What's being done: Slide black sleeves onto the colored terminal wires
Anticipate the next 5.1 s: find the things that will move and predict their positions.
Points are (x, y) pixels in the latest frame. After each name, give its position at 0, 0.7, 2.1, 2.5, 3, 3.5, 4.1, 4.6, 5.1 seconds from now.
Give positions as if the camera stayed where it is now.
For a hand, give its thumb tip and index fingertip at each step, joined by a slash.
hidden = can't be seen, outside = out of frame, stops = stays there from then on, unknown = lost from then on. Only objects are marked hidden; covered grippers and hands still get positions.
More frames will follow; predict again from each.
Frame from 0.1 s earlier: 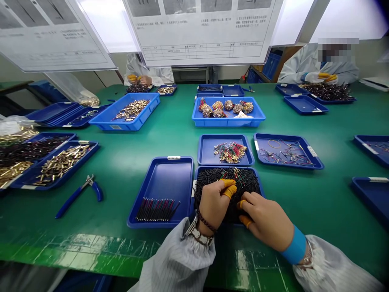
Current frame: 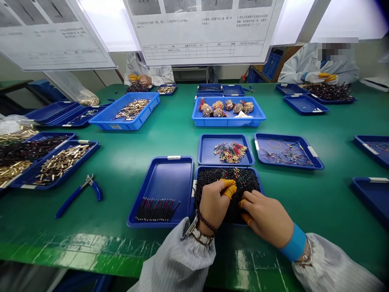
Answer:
colored terminal wire set: (234, 183) (235, 181) (244, 186) (246, 188) (246, 188) (247, 190) (256, 194) stops
small bunch of black sleeves: hidden hidden (266, 169) (260, 174) (264, 171) (261, 173) (265, 173) (262, 177) (260, 179)
left hand: (234, 188)/(237, 183) (233, 189)/(237, 184) (239, 193)/(242, 194) (241, 195)/(244, 197) (244, 197)/(246, 200) (243, 197)/(245, 201) (251, 201)/(255, 209) (253, 204)/(253, 216) (252, 203)/(253, 216)
right hand: (250, 214)/(247, 215) (251, 206)/(247, 210) (263, 174)/(260, 173) (258, 178)/(254, 178) (265, 174)/(259, 171) (261, 175)/(257, 173) (266, 175)/(259, 175) (263, 177)/(257, 179) (261, 180)/(256, 182)

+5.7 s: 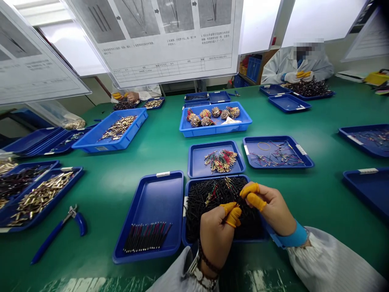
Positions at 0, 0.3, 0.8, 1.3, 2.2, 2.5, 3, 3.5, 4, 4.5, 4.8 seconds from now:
colored terminal wire set: (239, 202) (239, 204) (242, 209) (243, 211) (244, 212) (240, 210) (238, 211) (227, 218) (158, 244) hidden hidden
small bunch of black sleeves: (244, 197) (240, 199) (243, 201) (245, 202) (249, 203) (240, 203) (240, 206) hidden hidden hidden hidden
left hand: (237, 210)/(239, 216) (237, 212)/(239, 220) (245, 217)/(236, 233) (248, 222)/(237, 231) (244, 218)/(239, 230) (238, 219)/(236, 236) (235, 222)/(234, 242) (224, 222)/(221, 241) (157, 250)/(154, 258) (169, 236)/(169, 208) (161, 233)/(162, 206)
right hand: (248, 194)/(243, 196) (240, 204)/(242, 205) (243, 203)/(242, 203) (246, 208)/(240, 209) (248, 210)/(244, 208) (243, 207)/(238, 203) (243, 205)/(237, 209) (236, 213)/(231, 209) (244, 204)/(238, 203) stops

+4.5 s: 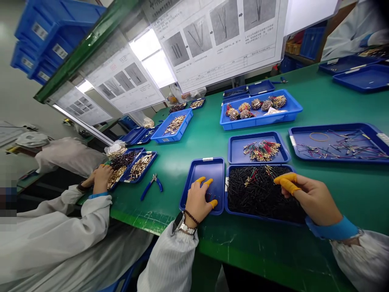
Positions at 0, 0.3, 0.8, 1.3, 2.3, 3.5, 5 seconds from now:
colored terminal wire set: hidden hidden hidden hidden hidden (249, 174) (273, 168)
left hand: (214, 201)/(213, 181) (208, 198)/(207, 179) (215, 188)/(214, 179) (247, 185)/(243, 183) (245, 185)/(243, 183) (235, 186)/(247, 180) (271, 172)/(263, 155)
right hand: (284, 183)/(278, 182) (284, 184)/(277, 183) (286, 184)/(278, 181) (287, 181)/(280, 180) (286, 182)/(279, 182) (282, 182)/(275, 182) (288, 175)/(284, 166)

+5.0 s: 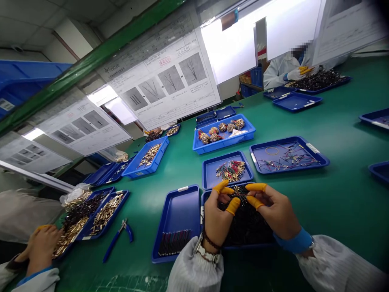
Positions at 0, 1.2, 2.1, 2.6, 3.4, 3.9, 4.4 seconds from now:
colored terminal wire set: (237, 193) (247, 201) (253, 206) (251, 208) (254, 214) (230, 204) (233, 208)
left hand: (235, 198)/(226, 183) (249, 207)/(250, 206) (256, 212)/(260, 219) (253, 216)/(251, 233) (252, 221)/(248, 238) (228, 207)/(231, 203) (230, 213)/(234, 209)
right hand: (250, 199)/(247, 189) (247, 200)/(249, 202) (255, 194)/(256, 199) (256, 194)/(258, 193) (264, 192)/(266, 194) (255, 236)/(252, 238) (260, 230)/(258, 240)

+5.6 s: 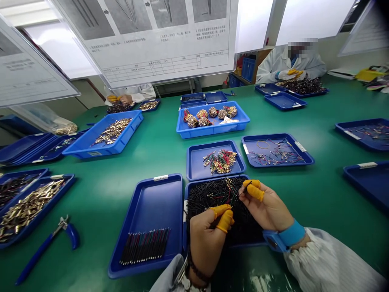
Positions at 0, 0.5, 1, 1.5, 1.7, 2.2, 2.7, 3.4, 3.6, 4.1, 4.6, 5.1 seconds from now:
colored terminal wire set: (232, 200) (234, 203) (234, 202) (233, 202) (233, 202) (233, 205) (237, 205) (238, 207) (236, 207) (234, 208) (234, 212) (236, 214)
small bunch of black sleeves: (246, 187) (243, 188) (242, 189) (241, 189) (241, 190) (236, 196) (243, 191) (241, 195) (237, 197) (236, 201) (233, 204) (238, 207)
left hand: (230, 214)/(232, 210) (232, 215)/(235, 217) (232, 215)/(235, 217) (231, 214)/(234, 217) (231, 215)/(235, 219) (229, 215)/(233, 216) (234, 217)/(239, 220) (235, 218)/(239, 225) (233, 216)/(238, 224) (231, 217)/(232, 215) (240, 222)/(236, 220) (240, 222)/(240, 229)
right hand: (249, 186)/(247, 184) (246, 189)/(244, 185) (245, 189)/(243, 185) (244, 190)/(241, 185) (244, 190)/(241, 185) (238, 197)/(235, 194) (248, 189)/(246, 182) (242, 194)/(240, 186) (240, 201)/(236, 187) (237, 202)/(237, 206) (236, 207)/(234, 209) (239, 211)/(235, 213)

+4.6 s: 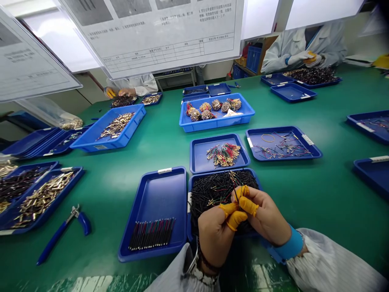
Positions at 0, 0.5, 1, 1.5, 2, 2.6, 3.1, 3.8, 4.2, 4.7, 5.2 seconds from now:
colored terminal wire set: (238, 204) (240, 205) (237, 205) (234, 206) (227, 209) (153, 236) hidden hidden hidden hidden hidden
colored terminal wire set: hidden hidden hidden hidden hidden hidden hidden hidden (219, 202) (241, 188) (251, 199)
left hand: (243, 213)/(240, 211) (243, 214)/(243, 220) (236, 211)/(233, 231) (232, 212)/(232, 233) (223, 221)/(223, 238) (159, 234)/(155, 225) (168, 230)/(161, 205) (210, 208)/(211, 204) (204, 201)/(205, 200) (246, 202)/(244, 203) (256, 216)/(261, 226)
right hand: (239, 198)/(237, 200) (243, 202)/(238, 205) (237, 200)/(232, 202) (239, 201)/(231, 202) (235, 204)/(230, 203) (245, 196)/(238, 196) (244, 196)/(238, 196) (248, 192)/(241, 192) (248, 192)/(241, 192) (248, 194)/(247, 193) (257, 191)/(254, 189)

